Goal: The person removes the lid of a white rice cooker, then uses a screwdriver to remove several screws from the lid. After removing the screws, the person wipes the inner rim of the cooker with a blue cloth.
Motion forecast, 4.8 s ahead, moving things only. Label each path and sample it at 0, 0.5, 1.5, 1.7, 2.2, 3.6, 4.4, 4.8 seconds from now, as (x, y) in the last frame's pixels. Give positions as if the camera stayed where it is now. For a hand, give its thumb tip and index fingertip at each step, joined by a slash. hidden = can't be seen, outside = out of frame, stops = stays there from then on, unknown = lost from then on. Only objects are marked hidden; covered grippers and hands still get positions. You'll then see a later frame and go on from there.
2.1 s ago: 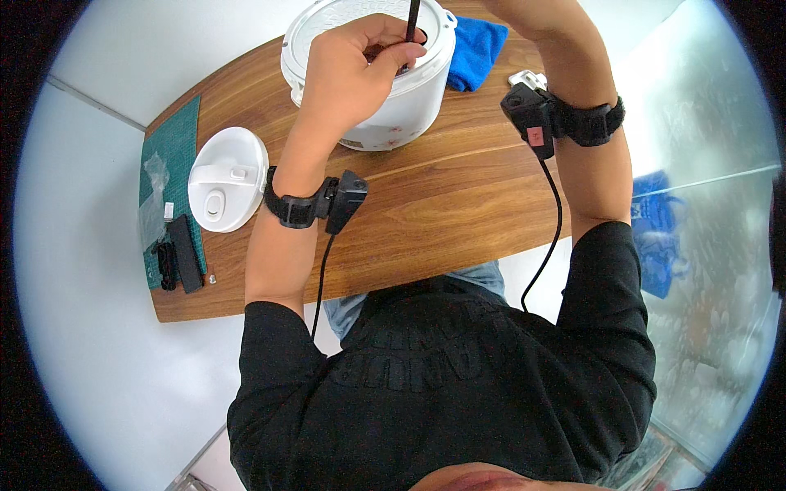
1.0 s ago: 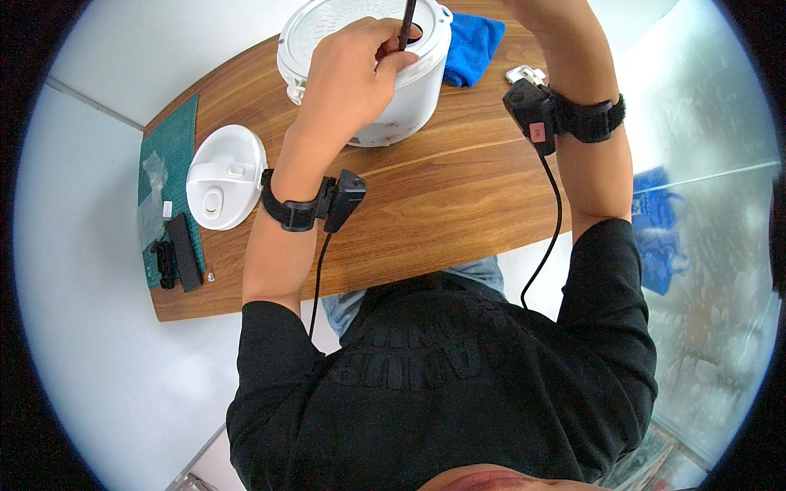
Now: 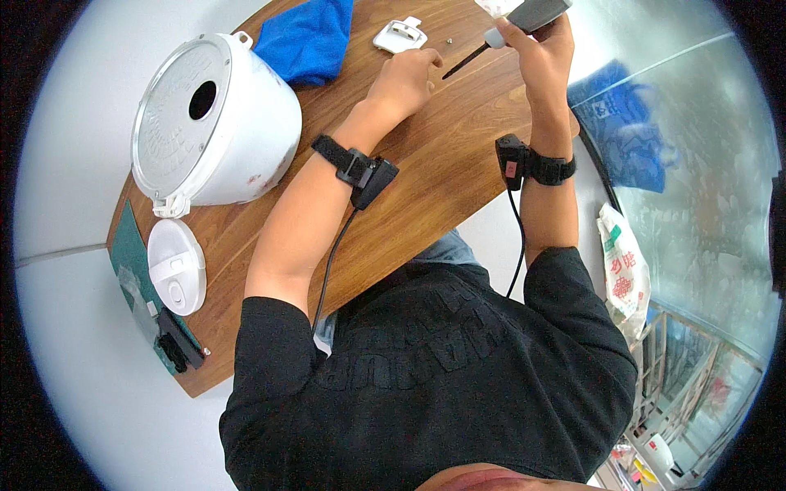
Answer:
gray-handled screwdriver: (504, 33) (495, 41) (151, 176) (142, 190) (150, 180) (136, 186) (155, 171) (157, 173)
white rice cooker: (215, 123) (215, 123) (227, 124) (230, 133) stops
left hand: (428, 82)/(435, 61) (438, 84)/(439, 64) (196, 193)/(170, 171) (228, 193)/(195, 170) (227, 194)/(194, 163) (186, 140)/(187, 137) (188, 139)/(189, 129) (193, 143)/(194, 129)
right hand: (500, 19)/(526, 2) (487, 30)/(508, 7) unknown

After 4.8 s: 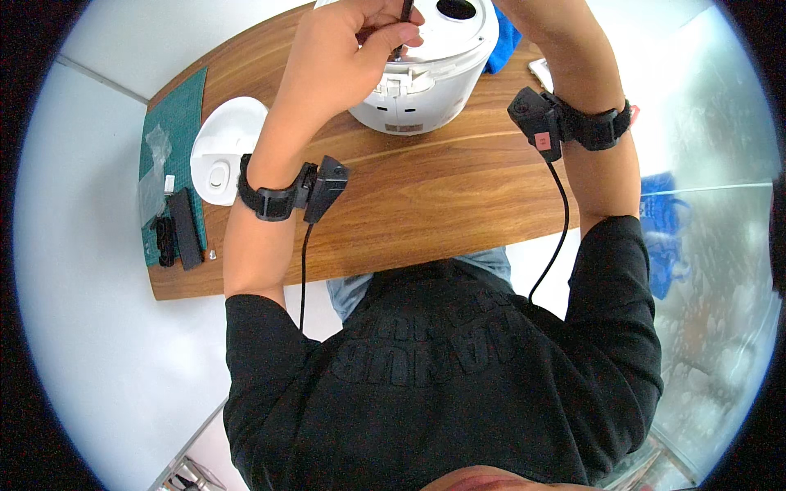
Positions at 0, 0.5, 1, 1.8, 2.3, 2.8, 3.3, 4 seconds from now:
gray-handled screwdriver: (407, 12) (398, 19) (401, 20) (400, 20) (459, 23) (610, 97) (616, 120) (619, 120)
small silver screw: (398, 58) (393, 60) (394, 57) (396, 50) (439, 61) (536, 127) hidden hidden
left hand: (400, 29)/(404, 21) (400, 36)/(396, 29) (408, 41)/(402, 31) (381, 52)/(389, 31) (432, 62)/(444, 30) (538, 123)/(548, 106) (542, 122)/(536, 116) (548, 117)/(547, 113)
right hand: outside outside outside outside outside (623, 80)/(634, 64) (613, 107)/(627, 103) (621, 109)/(634, 102)

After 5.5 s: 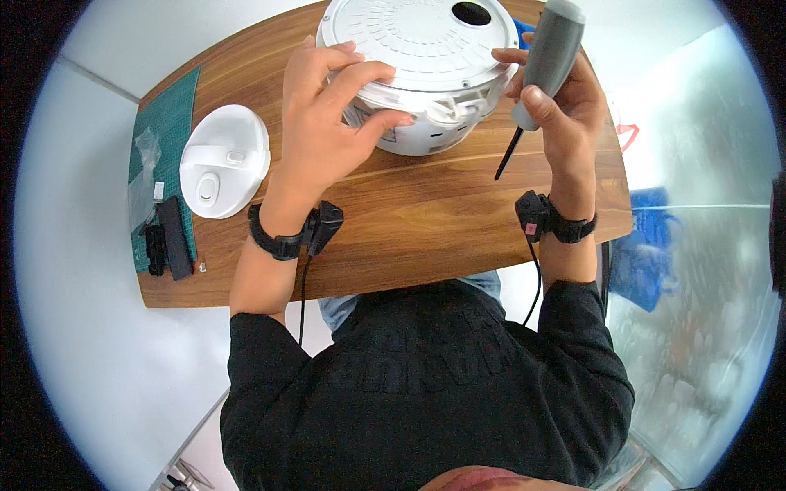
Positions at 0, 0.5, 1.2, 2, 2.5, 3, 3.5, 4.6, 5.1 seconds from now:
gray-handled screwdriver: (536, 93) (521, 93) (518, 26) (477, 30) (471, 30) (478, 36) (483, 30) (485, 30) (476, 33)
small silver screw: hidden (409, 89) (409, 89) (453, 78) (454, 78) (458, 80) (461, 79) (465, 81) hidden
left hand: (403, 115)/(394, 74) (388, 113)/(387, 70) (441, 86)/(454, 67) (447, 56)/(455, 44) (449, 49)/(466, 45) (446, 52)/(441, 46) (468, 53)/(476, 48) (477, 55)/(475, 53) (467, 56)/(461, 49)
right hand: (512, 93)/(521, 40) (487, 95)/(507, 40) outside outside outside outside outside outside outside

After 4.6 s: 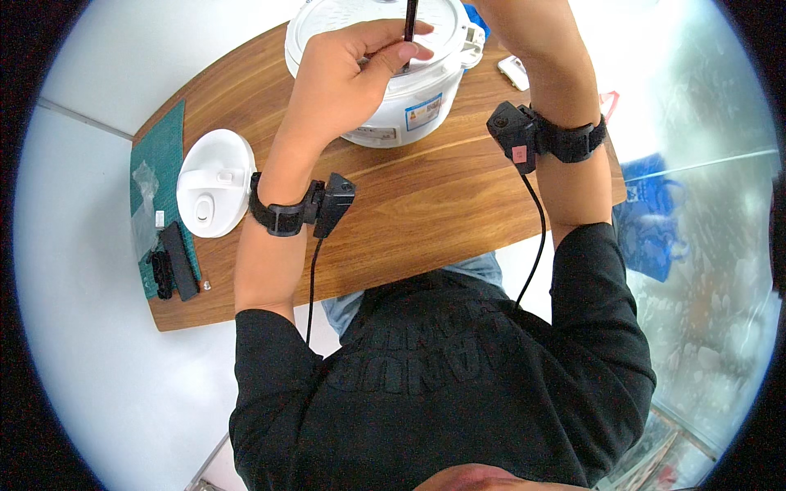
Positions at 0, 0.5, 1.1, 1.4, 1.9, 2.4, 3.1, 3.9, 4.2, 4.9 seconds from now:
gray-handled screwdriver: (410, 20) (406, 24) (411, 24) (411, 27) (419, 31) (410, 36) (571, 70) (603, 89) (611, 78) (361, 26)
small silver screw: (405, 70) hidden hidden hidden hidden (404, 64) (536, 107) (538, 124) (544, 128) hidden
left hand: (420, 45)/(419, 44) (413, 49)/(408, 43) (423, 57)/(415, 48) (404, 53)/(399, 48) (410, 61)/(397, 52) (401, 67)/(413, 45) (521, 110)/(520, 94) (528, 126)/(531, 122) (520, 139)/(518, 133) (323, 86)/(321, 61)
right hand: outside outside outside outside outside outside (593, 21)/outside (608, 69)/(617, 56) (620, 57)/(623, 40) outside

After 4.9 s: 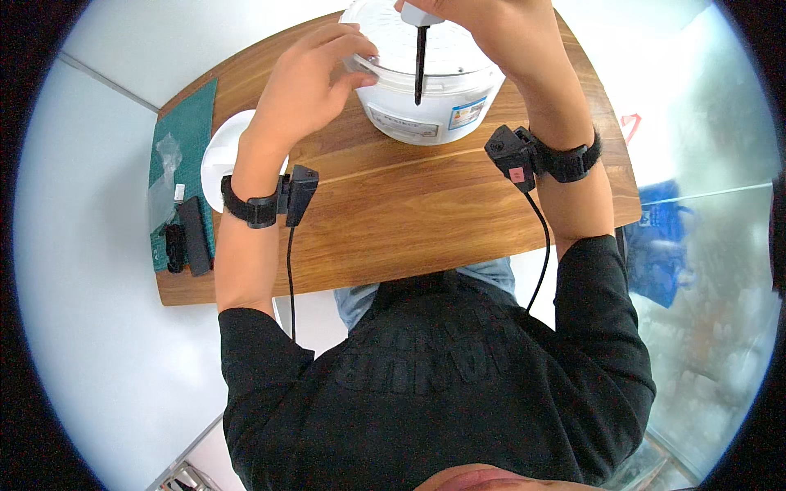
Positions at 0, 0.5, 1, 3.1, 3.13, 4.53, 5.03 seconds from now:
gray-handled screwdriver: (422, 22) (433, 35) (431, 39) (435, 25) (437, 25) (444, 31) (440, 31)
small silver screw: (375, 61) (375, 61) (428, 82) hidden hidden hidden (426, 77)
left hand: (368, 76)/(369, 52) (429, 107)/(416, 70) (432, 102)/(418, 69) (440, 58)/(436, 58) (440, 58)/(437, 57) (435, 68)/(424, 54) (435, 78)/(442, 53)

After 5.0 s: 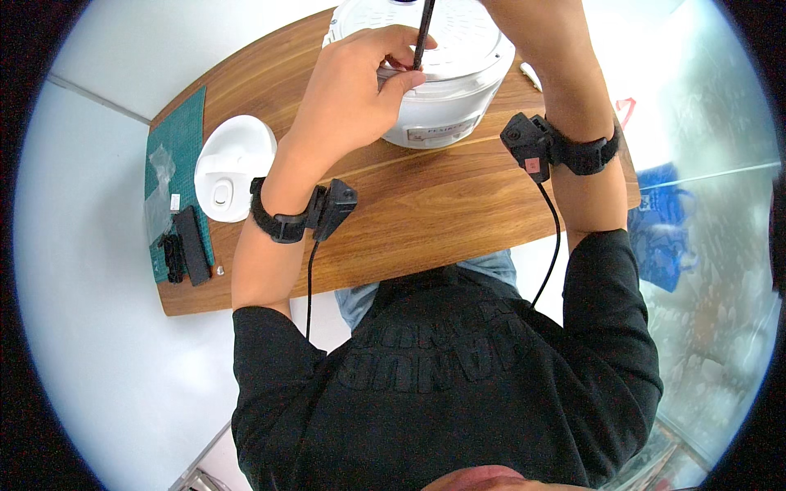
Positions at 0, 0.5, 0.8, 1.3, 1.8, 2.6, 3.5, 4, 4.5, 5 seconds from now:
gray-handled screwdriver: (425, 25) (475, 32) (576, 71) (608, 90) (596, 97) (587, 95) (526, 74) (543, 76) (568, 58) (470, 21)
white rice cooker: (424, 66) (424, 66) (424, 66) (424, 66) (424, 66) (424, 66) (432, 71) (447, 79) (435, 75) (427, 67)
small silver screw: (416, 71) (451, 71) (533, 118) (544, 127) (551, 133) hidden hidden (554, 131) (554, 131) hidden
left hand: (424, 73)/(430, 46) (455, 78)/(467, 44) (527, 133)/(536, 107) (540, 133)/(535, 129) (545, 135)/(543, 131) (455, 168)/(463, 150) (425, 124)/(404, 75) (395, 105)/(392, 58) (434, 131)/(415, 88) (449, 81)/(448, 62)
right hand: outside outside (616, 17)/outside (624, 65)/(636, 54) (605, 76)/(619, 62) (581, 86)/(587, 57) (507, 91)/(510, 32) (529, 90)/(522, 29) (562, 40)/outside outside

